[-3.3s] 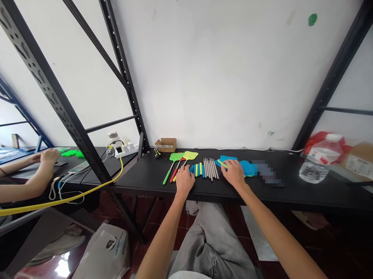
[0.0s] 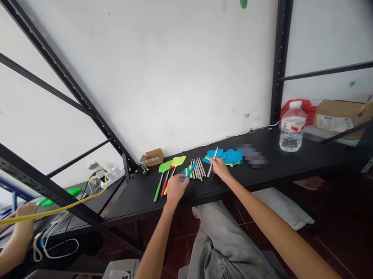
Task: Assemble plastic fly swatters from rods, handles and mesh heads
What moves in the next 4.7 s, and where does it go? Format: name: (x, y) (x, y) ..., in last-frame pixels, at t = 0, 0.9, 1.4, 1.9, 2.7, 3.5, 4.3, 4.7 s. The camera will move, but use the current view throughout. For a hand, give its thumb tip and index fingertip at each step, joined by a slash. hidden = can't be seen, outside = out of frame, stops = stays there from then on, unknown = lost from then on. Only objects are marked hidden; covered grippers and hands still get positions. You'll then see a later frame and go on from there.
grey metal rod: (213, 162) (213, 161) (213, 161) (213, 161) (212, 162) (210, 162) (207, 165) (206, 166)
blue plastic handle: (190, 171) (197, 180) stops
left hand: (186, 179)/(186, 181) (191, 187)/(190, 187) stops
right hand: (209, 158)/(215, 165) (211, 156)/(213, 165) (210, 157)/(212, 165) (210, 157)/(212, 165) (209, 158)/(211, 165) (207, 160)/(209, 167) (203, 164)/(207, 174) (201, 168)/(207, 178)

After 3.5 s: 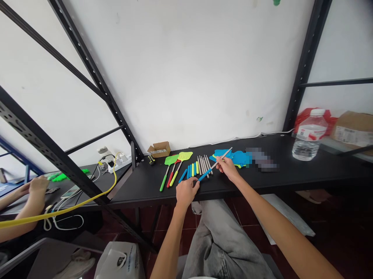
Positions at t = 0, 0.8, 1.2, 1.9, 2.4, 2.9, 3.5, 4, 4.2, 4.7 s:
grey metal rod: (220, 160) (216, 162) (215, 163) (214, 164) (214, 164) (214, 164) (213, 165) (213, 165) (213, 166) (210, 165)
right hand: (216, 157)/(218, 164) (213, 161)/(215, 170) (209, 164)/(214, 174) (218, 156)/(215, 161) (219, 155)/(216, 160) (217, 156)/(215, 162) (217, 157)/(221, 166) (216, 158)/(217, 166) stops

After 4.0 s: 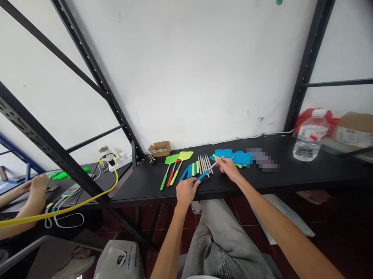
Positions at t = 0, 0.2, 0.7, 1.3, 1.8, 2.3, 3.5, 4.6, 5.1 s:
grey metal rod: (214, 165) (213, 165) (211, 165) (208, 161) (207, 162) (207, 162) (208, 160) (213, 166) (214, 166)
blue mesh swatter head: (223, 153) (223, 153) (223, 153) (223, 153) (220, 156) (218, 150) (220, 152) (240, 141) (232, 142)
right hand: (216, 158)/(218, 166) (216, 158)/(219, 167) (217, 157)/(216, 166) (218, 160)/(224, 150) (219, 160)/(223, 158) (224, 157)/(226, 155) (224, 154)/(225, 151) (230, 149)/(229, 150) (223, 151)/(224, 153)

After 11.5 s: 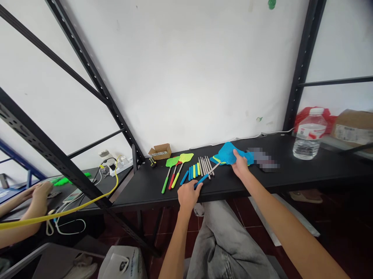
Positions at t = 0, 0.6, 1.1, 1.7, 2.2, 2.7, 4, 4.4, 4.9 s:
grey metal rod: (214, 168) (212, 167) (212, 166) (213, 168) (213, 167) (213, 167) (211, 168) (210, 169) (169, 163)
blue plastic handle: (203, 179) (202, 179) (202, 179) (202, 179) (203, 179) (202, 179) (202, 181) (202, 183) (165, 176)
blue mesh swatter head: (228, 153) (227, 151) (227, 150) (227, 152) hidden hidden (224, 151) (223, 152) (172, 150)
left hand: (201, 183)/(197, 183) (200, 183)/(196, 183) (201, 183)/(197, 183) (201, 183)/(198, 184) (201, 183)/(197, 182) (200, 183)/(197, 182) (202, 184)/(199, 185) (202, 184)/(200, 187) (169, 177)/(167, 183)
right hand: (233, 149)/(235, 152) (223, 154)/(225, 159) (218, 158)/(220, 162) (232, 149)/(232, 153) unknown

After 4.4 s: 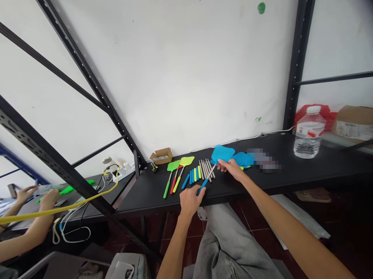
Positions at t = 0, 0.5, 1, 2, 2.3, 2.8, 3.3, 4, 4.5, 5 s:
grey metal rod: (211, 172) (169, 167) (167, 172) (168, 173) (168, 174) (163, 181) (165, 179) stops
blue plastic handle: (203, 186) (167, 181) (166, 185) (166, 186) (166, 187) (159, 193) (165, 188) (164, 192) stops
blue mesh swatter head: (223, 154) (172, 154) (169, 159) (170, 159) (170, 160) (167, 169) stops
left hand: (204, 188)/(202, 191) (170, 182)/(168, 187) (167, 187)/(166, 190) (167, 187)/(166, 190) (167, 187)/(166, 191) (161, 192)/(158, 192) (169, 186)/(167, 184) (203, 177)/(196, 170) (207, 177)/(201, 169) (206, 178)/(202, 171)
right hand: (219, 160)/(218, 167) (221, 158)/(217, 165) (235, 163)/(232, 167) (250, 151)/(247, 159) (250, 151)/(248, 158) (250, 152)/(247, 159) (249, 154)/(246, 159) (242, 158)/(242, 154) (234, 166)/(234, 158) (234, 165)/(233, 159)

